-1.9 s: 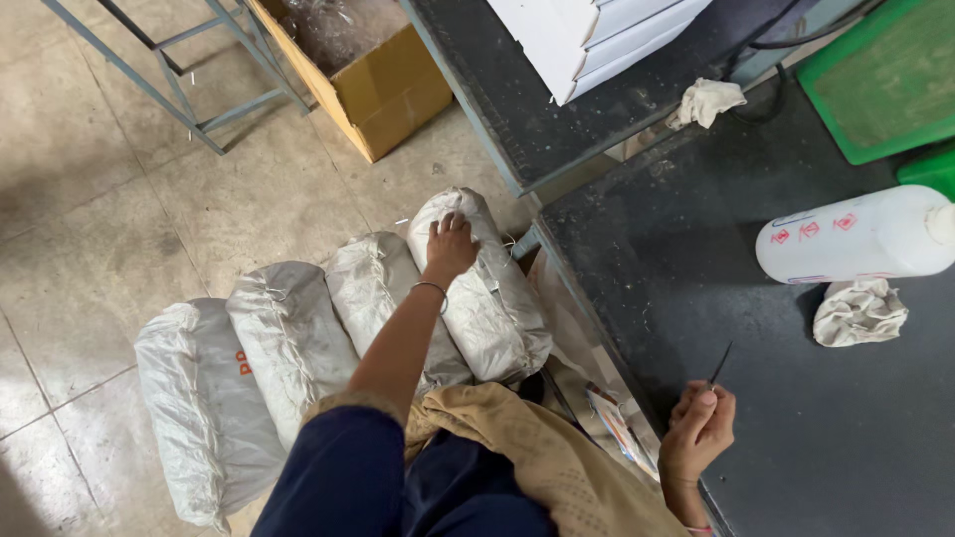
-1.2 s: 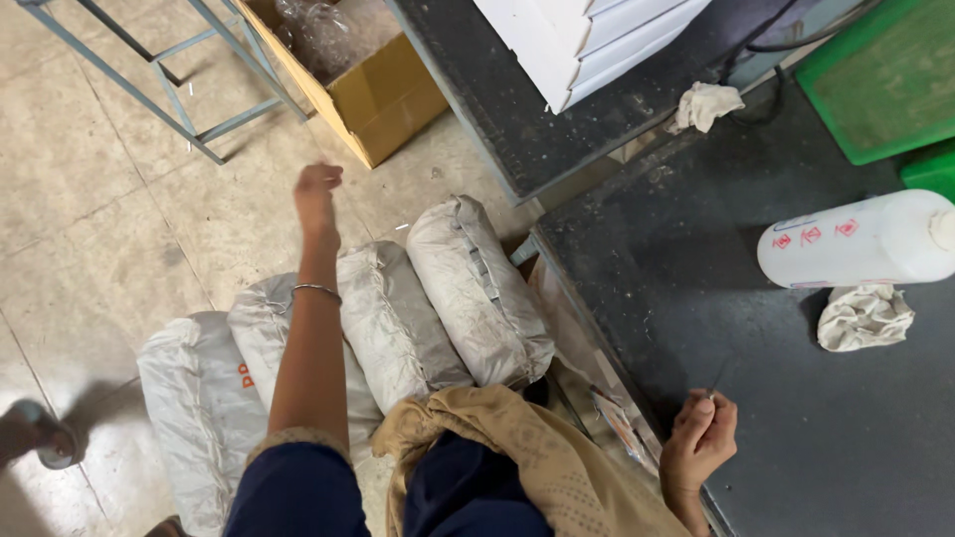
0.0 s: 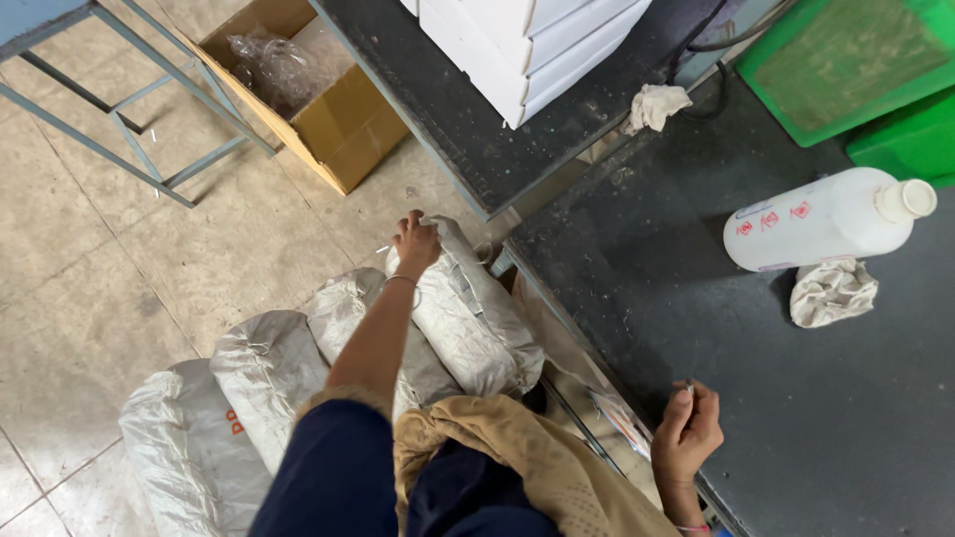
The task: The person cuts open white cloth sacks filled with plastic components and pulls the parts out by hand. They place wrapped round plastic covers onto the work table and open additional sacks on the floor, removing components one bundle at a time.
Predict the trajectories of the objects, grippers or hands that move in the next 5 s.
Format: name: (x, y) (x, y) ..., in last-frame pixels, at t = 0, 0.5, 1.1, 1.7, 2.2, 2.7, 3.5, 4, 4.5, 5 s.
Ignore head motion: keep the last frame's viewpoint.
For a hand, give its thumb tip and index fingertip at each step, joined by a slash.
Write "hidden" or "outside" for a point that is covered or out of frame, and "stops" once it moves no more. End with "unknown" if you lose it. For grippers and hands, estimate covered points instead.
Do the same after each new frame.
knife with wrapped handle: (689, 388) (686, 383) (683, 377) (677, 373) (674, 367) (661, 360) (658, 361) stops
left hand: (442, 235)/(442, 226) (467, 239)/(454, 252) (422, 237)/(432, 234) (231, 282)/(236, 291) (449, 336)/(454, 310) (526, 387)/(521, 378) (478, 356)/(479, 324) (499, 369)/(501, 353) (578, 411)/(573, 388) (474, 355)/(482, 323)
right hand: (686, 389)/(681, 386) (684, 385)/(681, 381) (679, 380)/(676, 378) (672, 373)/(672, 372) (672, 369)/(664, 371) (660, 364)/(655, 364) (655, 366)/(653, 366) stops

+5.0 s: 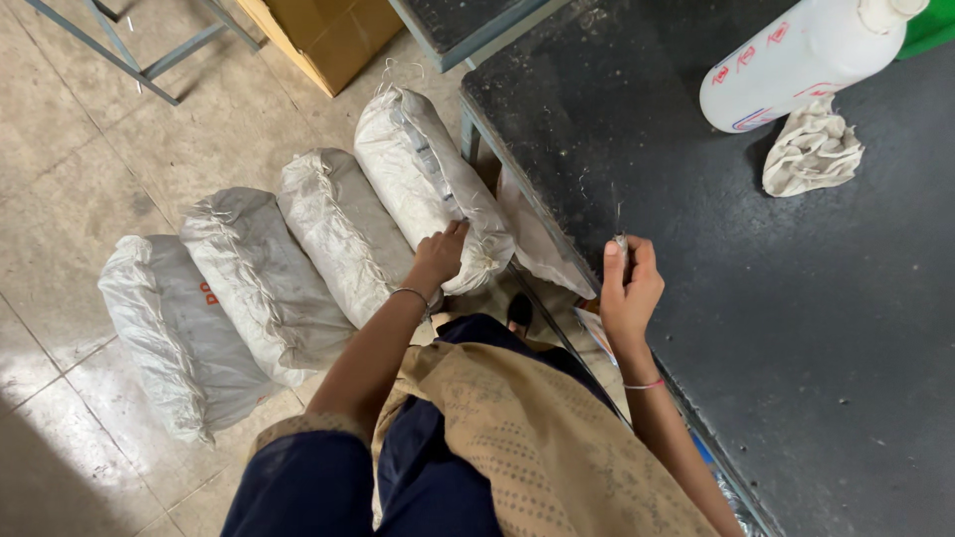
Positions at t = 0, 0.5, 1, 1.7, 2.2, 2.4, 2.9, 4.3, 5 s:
knife with wrapped handle: (619, 240) (630, 244) (633, 248) (635, 249) (638, 255) (639, 253) (636, 258) (577, 280) (486, 292)
left hand: (454, 256)/(463, 225) (447, 274)/(441, 265) (465, 288)/(464, 289) (511, 194)/(505, 199) (469, 187)/(457, 188) (500, 193)/(483, 204) (532, 203)/(534, 201) (438, 292)/(426, 297) (461, 319)/(453, 324)
right hand: (614, 245)/(616, 249) (624, 248)/(623, 251) (626, 252)/(628, 254) (627, 253)/(629, 256) (630, 259)/(632, 262) (631, 257)/(633, 262) (627, 258)/(630, 262) (569, 282)/(580, 275) (480, 300)/(490, 299)

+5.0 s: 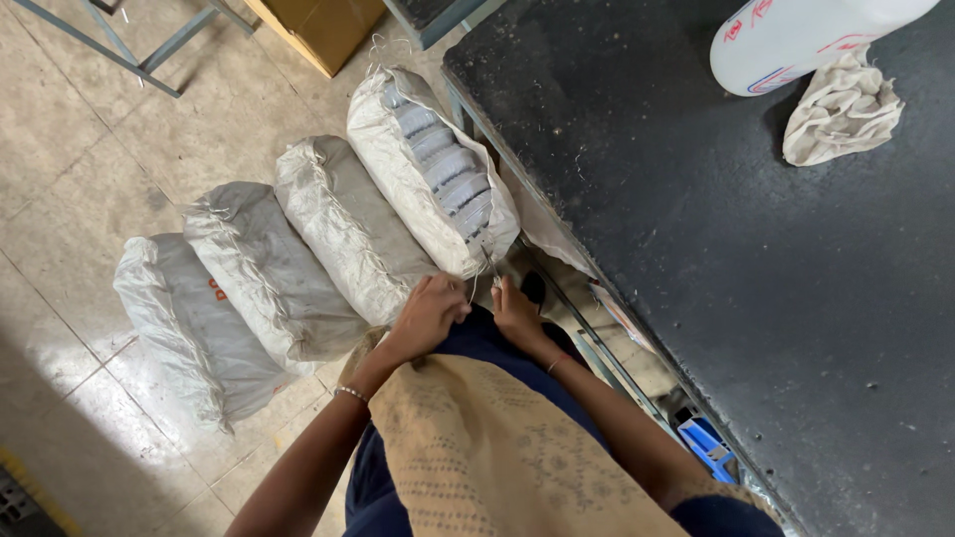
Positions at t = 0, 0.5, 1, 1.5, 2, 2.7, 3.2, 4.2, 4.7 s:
knife with wrapped handle: (494, 274) (490, 281) (512, 285) (534, 288) (649, 217) (685, 216) (688, 217) (465, 172) (454, 179)
left hand: (466, 306)/(459, 310) (473, 238)/(477, 263) (455, 240)/(459, 267) (211, 270)/(223, 274) (584, 305)/(607, 283) (580, 344)/(590, 335) (434, 121)/(420, 86) (333, 88)/(350, 94) (342, 146)/(336, 154)
right hand: (488, 284)/(498, 282) (481, 284)/(490, 272) (459, 276)/(464, 264) (530, 299)/(536, 298) (621, 225)/(628, 226) (660, 213)/(658, 223) (661, 214)/(665, 228) (460, 173)/(462, 167) (433, 174)/(449, 180)

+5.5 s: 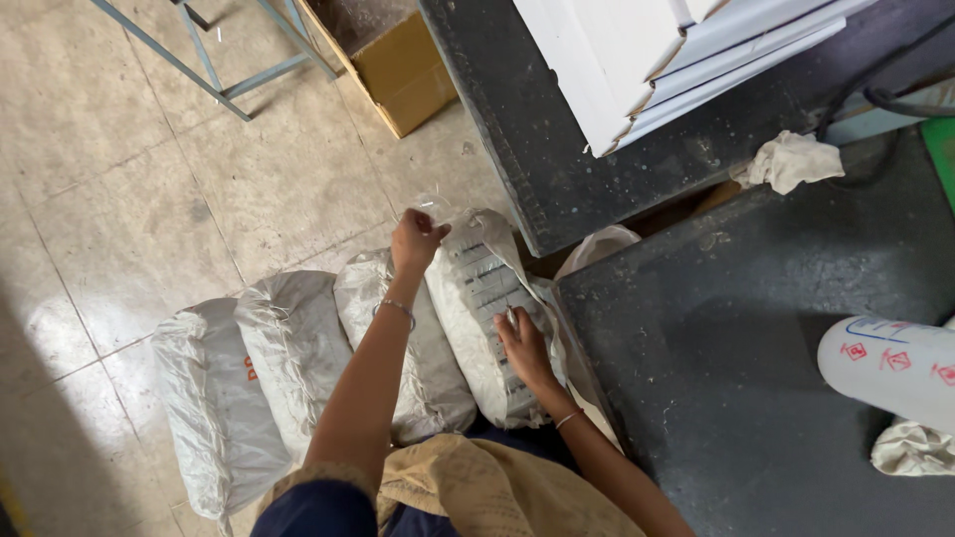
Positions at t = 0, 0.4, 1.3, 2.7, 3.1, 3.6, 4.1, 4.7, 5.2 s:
knife with wrapped handle: (512, 318) (504, 323) (513, 324) (534, 338) (549, 355) (544, 349) (549, 361) stops
white stitching string: (430, 206) (447, 202) (481, 248) (499, 277) (501, 283) (486, 245) (500, 244) (461, 215) (478, 218)
left hand: (445, 220)/(427, 221) (469, 243)/(473, 232) (482, 276)/(469, 294) (473, 218)/(483, 205) (460, 207)/(466, 204) (449, 203)/(458, 199) (444, 207)/(462, 188) (456, 185)/(469, 190) (479, 201)/(486, 210)
right hand: (494, 315)/(499, 324) (486, 322)/(494, 332) (498, 325)/(501, 329) (515, 343)/(519, 336) (531, 363)/(537, 359) (525, 355)/(531, 349) (531, 367)/(536, 363) (543, 368)/(543, 368) (540, 369)/(542, 367)

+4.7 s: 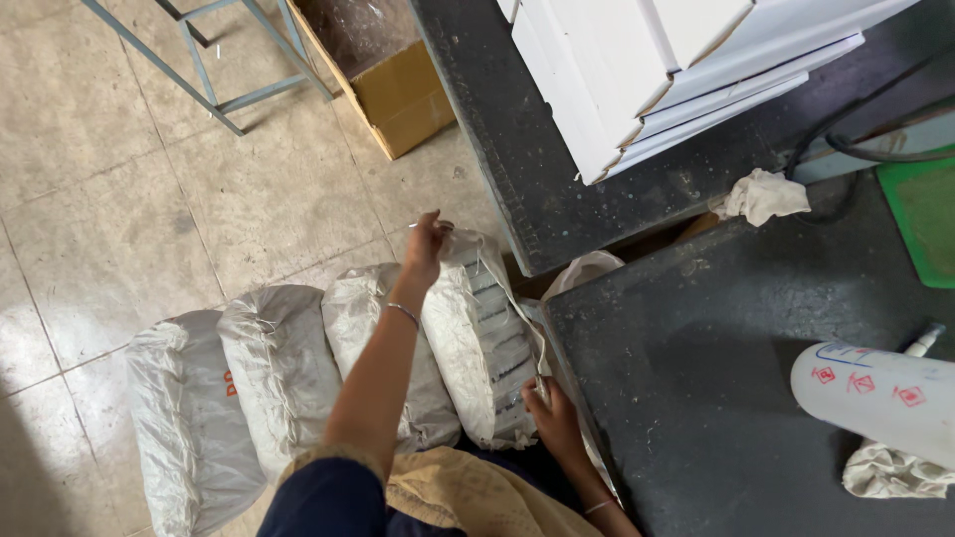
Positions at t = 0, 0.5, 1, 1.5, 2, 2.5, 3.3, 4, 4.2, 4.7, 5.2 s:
knife with wrapped handle: (542, 388) (537, 384) (542, 385) (535, 383) (488, 344) (478, 269) (471, 261) (471, 258) (487, 287) (740, 448) (748, 466)
white stitching string: (451, 236) (468, 239) (470, 236) (420, 240) (247, 242) (263, 240) (340, 257) outside (162, 340) (421, 235) (556, 414)
left hand: (448, 206)/(459, 212) (470, 222)/(476, 232) (467, 226)/(474, 236) (404, 229)/(402, 258) (267, 245)/(244, 221) (266, 240)/(268, 252) (343, 252)/(356, 274) outside (132, 321)/(149, 326) (424, 238)/(429, 248) (550, 417)/(551, 414)
right hand: (527, 390)/(527, 390) (525, 391)/(526, 390) (530, 393)/(531, 390) (524, 391)/(525, 389) (482, 352)/(484, 352) (468, 269)/(480, 259) (462, 267)/(469, 261) (461, 256)/(471, 253) (478, 291)/(489, 286) (721, 451)/(722, 455) (736, 465)/(726, 462)

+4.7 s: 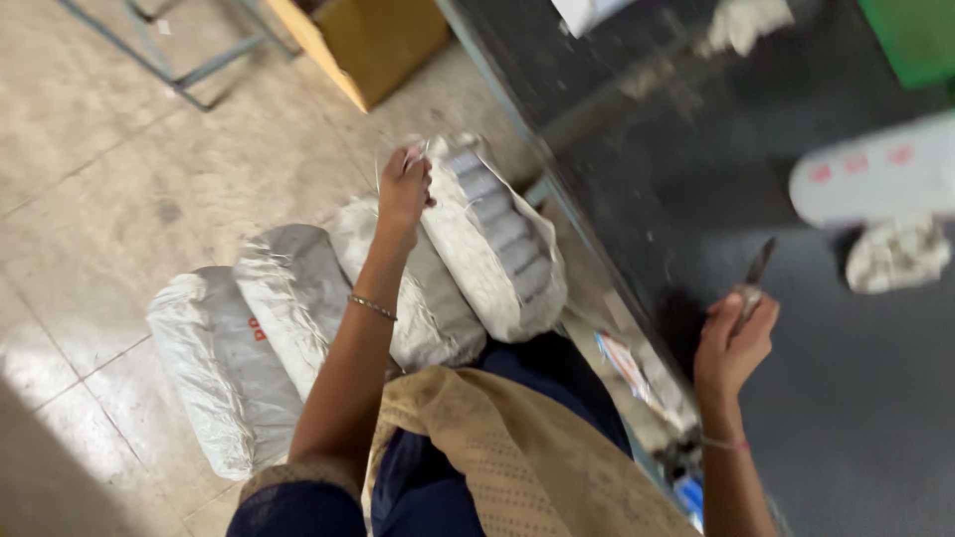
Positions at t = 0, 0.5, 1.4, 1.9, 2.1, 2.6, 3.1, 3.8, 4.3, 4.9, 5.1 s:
knife with wrapped handle: (751, 286) (766, 302) (759, 288) (763, 293) (768, 298) (764, 298) (761, 298) (757, 292) (693, 218) (700, 75) (700, 75)
white stitching string: (416, 154) (573, 315) hidden hidden hidden hidden hidden hidden hidden hidden hidden
left hand: (420, 156)/(426, 166) (568, 316)/(568, 317) (525, 363)/(528, 343) (467, 219)/(486, 193) (415, 201)/(416, 195) (481, 290)/(490, 271) (524, 344)/(520, 322) (576, 316)/(573, 294) (459, 333)/(459, 298) (432, 335)/(423, 314) (438, 329)/(431, 307)
right hand: (734, 292)/(735, 298) (749, 300)/(739, 302) (730, 282)/(719, 284) (746, 283)/(739, 291) (752, 287)/(745, 298) (750, 291)/(743, 302) (747, 287)/(742, 296) (737, 287)/(726, 298) (680, 234)/(686, 222) (663, 162)/(694, 141) (715, 219)/(760, 213)

